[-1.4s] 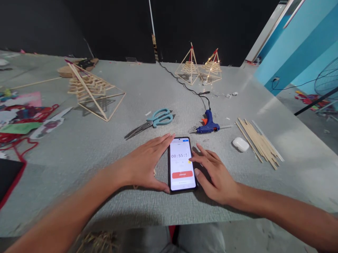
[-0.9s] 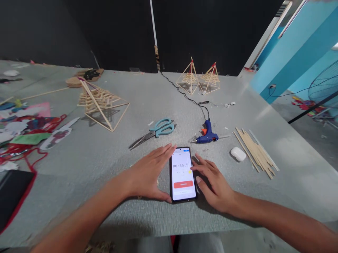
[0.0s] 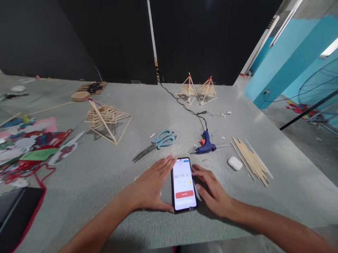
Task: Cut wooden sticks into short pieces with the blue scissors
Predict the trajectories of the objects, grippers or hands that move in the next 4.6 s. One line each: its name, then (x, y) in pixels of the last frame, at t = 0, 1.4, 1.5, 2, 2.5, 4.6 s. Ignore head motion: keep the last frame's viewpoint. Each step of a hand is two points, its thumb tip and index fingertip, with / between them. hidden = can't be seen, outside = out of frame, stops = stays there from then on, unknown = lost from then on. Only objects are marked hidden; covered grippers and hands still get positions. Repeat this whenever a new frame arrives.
black smartphone: (184, 184) (184, 184) (184, 184) (185, 186) (189, 191) (62, 202)
left hand: (173, 210)/(177, 159) (174, 216)/(177, 160) (174, 214)/(177, 159) (186, 205)/(179, 159) (185, 163)/(192, 175) unknown
right hand: (197, 186)/(192, 175) (199, 188)/(193, 175) (198, 188)/(192, 174) (194, 197)/(193, 177) (207, 204)/(205, 184) (208, 248)/outside

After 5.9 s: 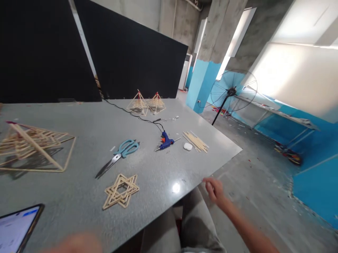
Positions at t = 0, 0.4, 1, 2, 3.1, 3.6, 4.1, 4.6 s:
long wooden stick: hidden hidden hidden (198, 135) (178, 192) (158, 230) (174, 208) (171, 205)
right hand: (203, 182)/(200, 181) (200, 151)/(200, 149) (204, 149)/(203, 149) (206, 147)/(204, 149) (207, 206)/(203, 204) (197, 231)/(195, 234) (201, 218)/(198, 216) (198, 218)/(193, 215)

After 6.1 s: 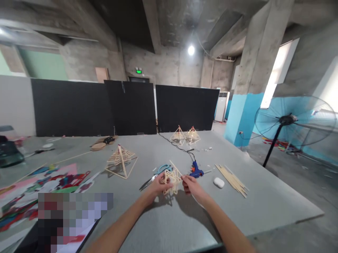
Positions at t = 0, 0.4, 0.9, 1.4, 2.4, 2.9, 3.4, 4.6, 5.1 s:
wooden stick star: (172, 181) (173, 182) (169, 173) (176, 175) (175, 184) (175, 182) (172, 180) (178, 192) (178, 189)
long wooden stick: (178, 171) (187, 168) (195, 176) (194, 177) (192, 179) (189, 176) (187, 174) (185, 183) (186, 192)
left hand: (174, 182)/(171, 178) (176, 187)/(173, 180) (172, 175)/(171, 174) (171, 173)/(175, 174) (173, 177)/(174, 176) (172, 176)/(173, 175) (170, 173)/(171, 173) (174, 204)/(182, 183) (178, 193)/(175, 180)
right hand: (180, 174)/(178, 181) (186, 170)/(186, 173) (184, 172)/(184, 173) unknown

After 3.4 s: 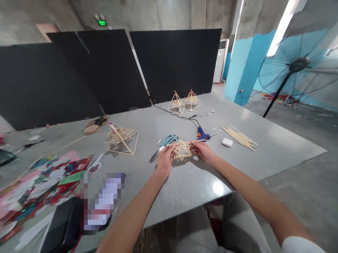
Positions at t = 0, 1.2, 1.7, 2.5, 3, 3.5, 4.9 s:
wooden stick star: (181, 150) (189, 160) (187, 157) (184, 149) (183, 151) (179, 149) (179, 151)
long wooden stick: (194, 142) (193, 150) (195, 157) (194, 147) (194, 147) (190, 145) (189, 147)
left hand: (177, 144)/(177, 144) (187, 169)/(191, 151) (188, 160)/(183, 149) (191, 154)/(189, 149) (194, 157)/(191, 154) (190, 155)/(188, 154) (193, 156)/(189, 150)

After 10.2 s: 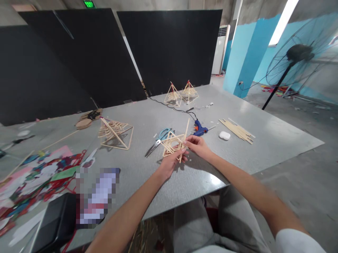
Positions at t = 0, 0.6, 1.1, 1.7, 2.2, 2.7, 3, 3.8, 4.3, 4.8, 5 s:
wooden stick star: (174, 145) (174, 145) (174, 145) (174, 145) (174, 145) (174, 145) (174, 144) (147, 136) (164, 139) (164, 141) (157, 136)
long wooden stick: (184, 140) (185, 141) (185, 141) (185, 141) (185, 141) (185, 142) (185, 141) (156, 127) (177, 138) (178, 140) (168, 133)
blue scissors: (158, 141) (158, 141) (158, 141) (158, 141) (158, 141) (158, 141) (158, 141) (165, 136) (171, 144) (178, 152) (173, 149)
left hand: (186, 150)/(185, 148) (187, 150)/(185, 148) (187, 150)/(185, 149) (188, 150)/(185, 149) (187, 150)/(185, 149) (188, 151)/(185, 148) (186, 150)/(185, 148) (161, 136)/(160, 135) (175, 148)/(174, 147) (174, 149)/(173, 148) (168, 140)/(168, 143)
right hand: (183, 141)/(185, 144) (183, 141)/(184, 144) (183, 141)/(184, 144) (183, 143)/(185, 144) (183, 144)/(185, 145) (182, 144)/(184, 144) (182, 144)/(184, 144) (169, 136)/(167, 135) unknown

